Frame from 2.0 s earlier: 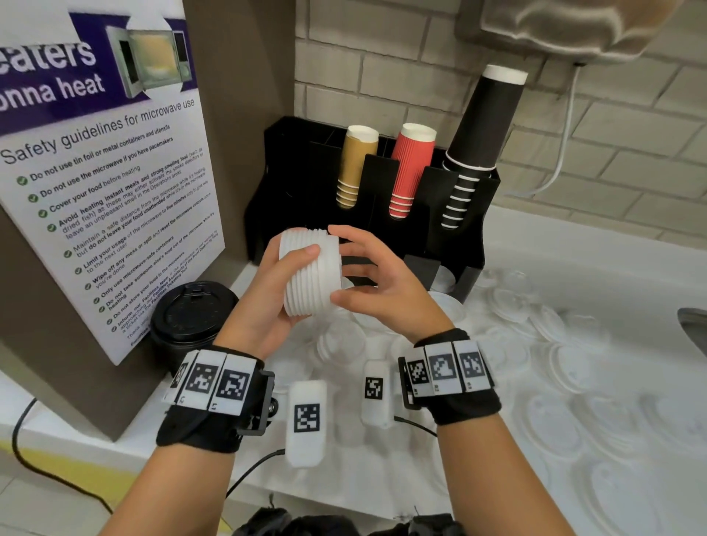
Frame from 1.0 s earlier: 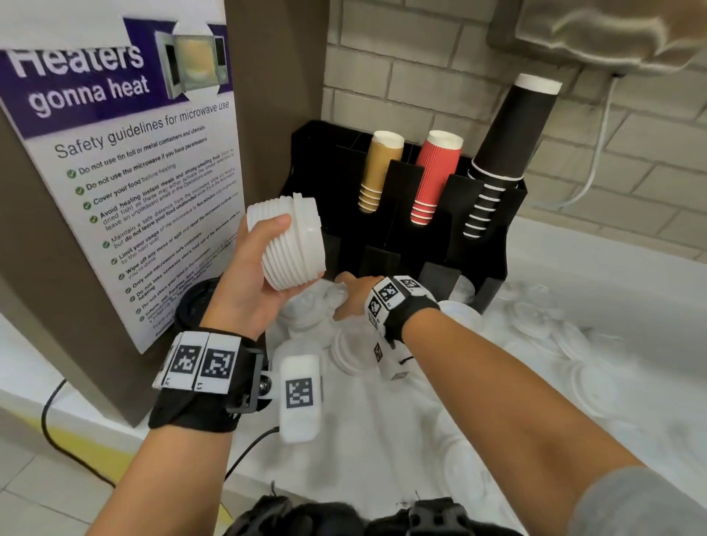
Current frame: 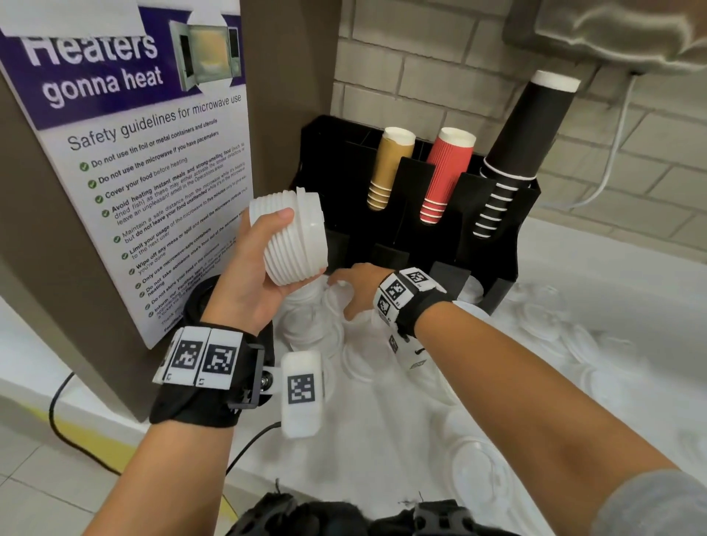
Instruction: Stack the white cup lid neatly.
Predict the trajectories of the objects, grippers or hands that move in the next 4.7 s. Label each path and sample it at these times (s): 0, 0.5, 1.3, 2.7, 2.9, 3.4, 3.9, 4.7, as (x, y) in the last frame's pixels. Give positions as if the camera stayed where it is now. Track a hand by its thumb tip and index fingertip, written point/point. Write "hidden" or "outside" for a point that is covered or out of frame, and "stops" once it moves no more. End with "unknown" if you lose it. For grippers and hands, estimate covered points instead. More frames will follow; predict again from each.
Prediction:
stack of white cup lids: (289, 236) (343, 265) (388, 288) (338, 254) (339, 256) (358, 273) (382, 284) (389, 407)
white cup lid: (315, 231) (366, 263) hidden hidden hidden hidden hidden hidden
white cup lid: (339, 296) (426, 259) (464, 296) (386, 248) (385, 247) (400, 265) hidden hidden
white cup lid: hidden hidden hidden (416, 318) (424, 311) (412, 256) (409, 277) (398, 386)
left hand: (289, 214)/(289, 199) (347, 246)/(347, 230) (402, 272)/(396, 255) (339, 239)/(345, 222) (339, 241)/(343, 223) (363, 258)/(363, 243) (387, 264)/(390, 258) (386, 366)/(403, 389)
right hand: (345, 318)/(330, 283) (402, 273)/(409, 222) (414, 311)/(418, 251) (437, 344)/(419, 292) (437, 343)/(423, 290) (402, 285)/(413, 228) (395, 306)/(402, 239) (387, 420)/(381, 356)

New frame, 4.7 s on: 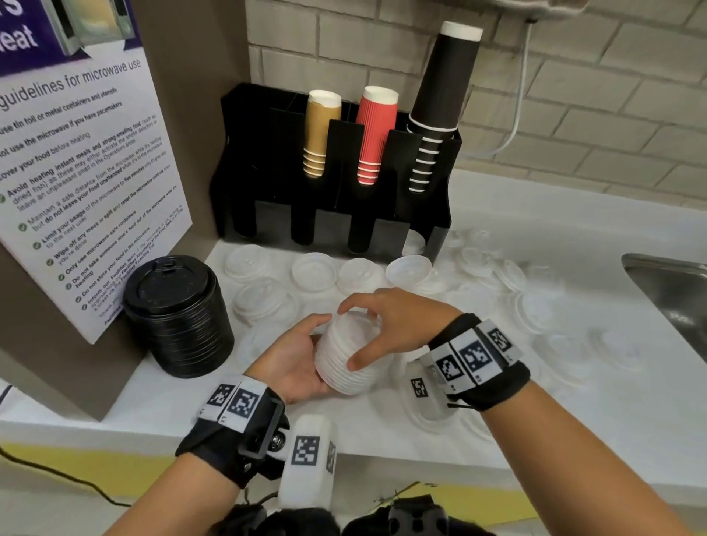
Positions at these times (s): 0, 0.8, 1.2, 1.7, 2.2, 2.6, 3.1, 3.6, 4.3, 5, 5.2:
white cup lid: hidden (359, 279) (351, 275) (354, 263) (381, 245) (361, 318) (351, 330) (350, 329) (350, 329) (350, 329) hidden
white cup lid: (425, 407) (425, 407) (425, 407) (425, 407) (425, 407) (425, 407) (425, 407) (425, 407) (425, 407) (397, 323) (363, 325)
left hand: (340, 319)/(359, 339) (297, 255)/(310, 260) (287, 249)/(301, 252) (282, 237)/(298, 240) (312, 251)/(320, 250) (337, 284)/(340, 275) (336, 323)/(347, 297) (332, 318)/(342, 301) (333, 315)/(340, 301) (326, 312)/(334, 301) (321, 314)/(332, 306)
right hand: (347, 366)/(335, 313) (362, 261)/(367, 244) (358, 302)/(360, 259) (375, 285)/(374, 245) (376, 260)/(378, 223) (352, 344)/(357, 298) (345, 359)/(348, 316) (417, 403)/(434, 361) (419, 356)/(439, 328) (384, 333)/(387, 297) (354, 343)/(354, 304)

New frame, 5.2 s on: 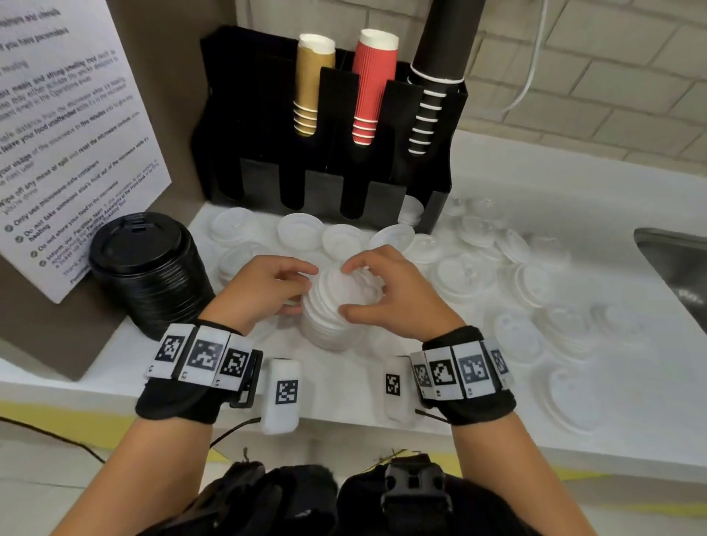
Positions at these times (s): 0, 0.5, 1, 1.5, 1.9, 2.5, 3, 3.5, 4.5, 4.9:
small white cup lid: hidden hidden (373, 272) (401, 244) (336, 247) stops
white cup lid: hidden hidden hidden hidden (386, 282) (398, 245) (347, 290) (341, 294) (349, 289) hidden
white cup lid: (475, 379) (475, 379) (475, 379) (475, 379) (475, 379) (475, 379) hidden hidden (452, 349) (365, 288)
left hand: (307, 281)/(318, 272) (312, 289)/(317, 274) (313, 286)/(318, 269) (315, 284)/(320, 267) (316, 283)/(320, 268) (312, 285)/(319, 272) (303, 289)/(318, 273) (315, 279)/(321, 273) (324, 275)/(329, 262) (317, 277)/(327, 265)
right hand: (338, 311)/(340, 270) (317, 326)/(320, 281) (376, 304)/(359, 257) (401, 269)/(402, 221) (381, 308)/(377, 261) (394, 263)/(397, 229) (337, 308)/(342, 268) (327, 318)/(328, 275) (437, 359)/(453, 319) (352, 302)/(359, 267)

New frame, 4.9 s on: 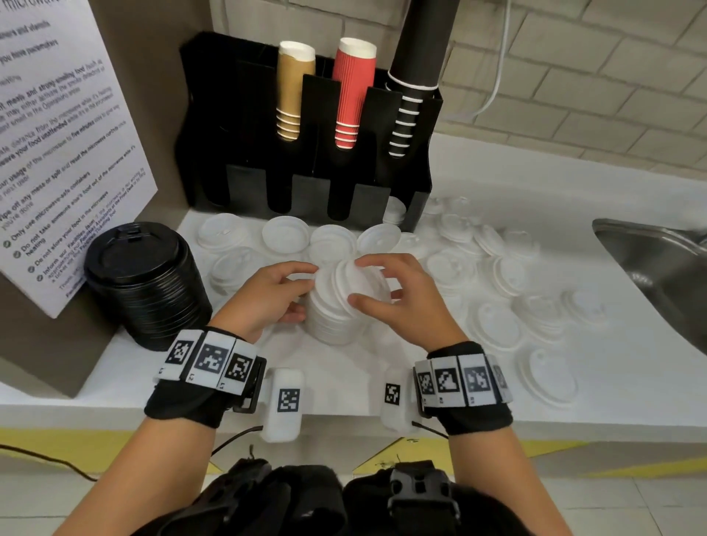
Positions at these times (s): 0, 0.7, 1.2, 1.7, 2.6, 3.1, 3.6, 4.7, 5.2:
white cup lid: (361, 285) (340, 285) (344, 285) (344, 285) hidden hidden hidden hidden hidden
white cup lid: (548, 376) (548, 376) (539, 362) (532, 352) (356, 274) (345, 285) (346, 283) hidden hidden
white cup lid: hidden hidden hidden (442, 301) (442, 301) (442, 301) (434, 308) (355, 278) (344, 284)
left hand: (313, 278)/(321, 266) (310, 278)/(323, 271) (355, 322)/(351, 252) (350, 318)/(349, 252) (343, 326)/(338, 263) (344, 327)/(337, 259) (343, 324)/(341, 260) (343, 323)/(334, 263) (347, 324)/(335, 256)
right hand: (350, 300)/(354, 266) (329, 311)/(328, 283) (464, 293)/(487, 279) (528, 362)/(534, 340) (346, 282)/(346, 255) (332, 312)/(331, 277) (424, 324)/(435, 314) (351, 290)/(354, 257) (334, 309)/(335, 264)

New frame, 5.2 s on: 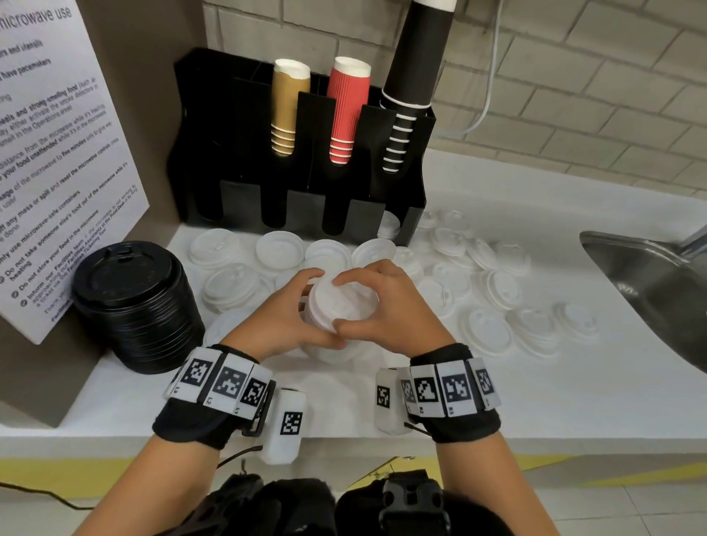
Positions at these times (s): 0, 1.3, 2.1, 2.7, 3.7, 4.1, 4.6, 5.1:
white cup lid: (450, 279) (384, 258) (368, 282) (348, 295) (346, 297) (346, 297) hidden hidden
white cup lid: hidden hidden (451, 278) (451, 278) (451, 278) (450, 257) (357, 290) (347, 295)
right hand: (332, 328)/(331, 281) (383, 283)/(393, 240) (375, 273)/(371, 254) (341, 318)/(338, 267) (434, 273)/(448, 256) (437, 260)/(444, 235) (354, 301)/(348, 268) (337, 317)/(330, 280)

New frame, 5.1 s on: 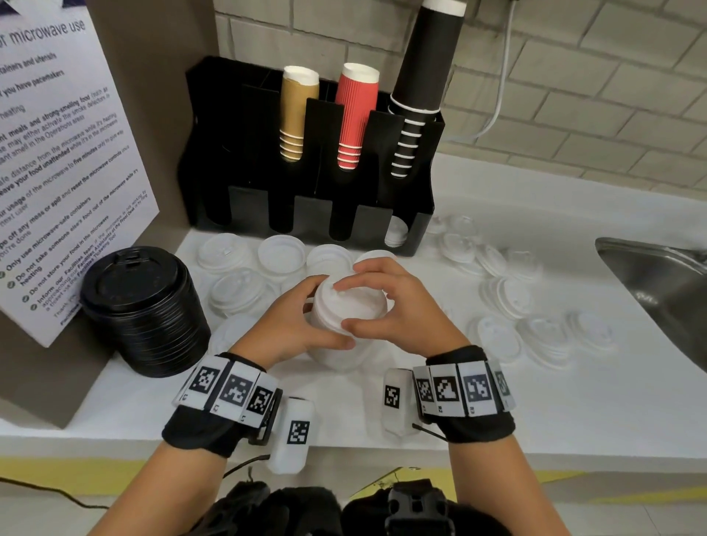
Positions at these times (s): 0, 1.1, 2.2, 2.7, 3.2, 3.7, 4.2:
white cup lid: (496, 337) (427, 280) (361, 297) (361, 297) (361, 297) (361, 297) hidden
small white cup lid: hidden hidden (488, 265) (479, 268) (446, 280) stops
white cup lid: (509, 296) hidden hidden hidden (497, 282) (406, 278) (367, 292)
left hand: (354, 342)/(343, 281) (366, 337)/(353, 272) (366, 338)/(353, 271) (364, 340)/(352, 274) (364, 339)/(353, 273) (366, 338)/(352, 273) (371, 333)/(354, 274)
right hand: (341, 325)/(334, 286) (424, 283)/(428, 255) (455, 269)/(480, 247) (467, 276)/(488, 250) (487, 291)/(503, 261) (404, 277)/(408, 256) (354, 314)/(350, 282)

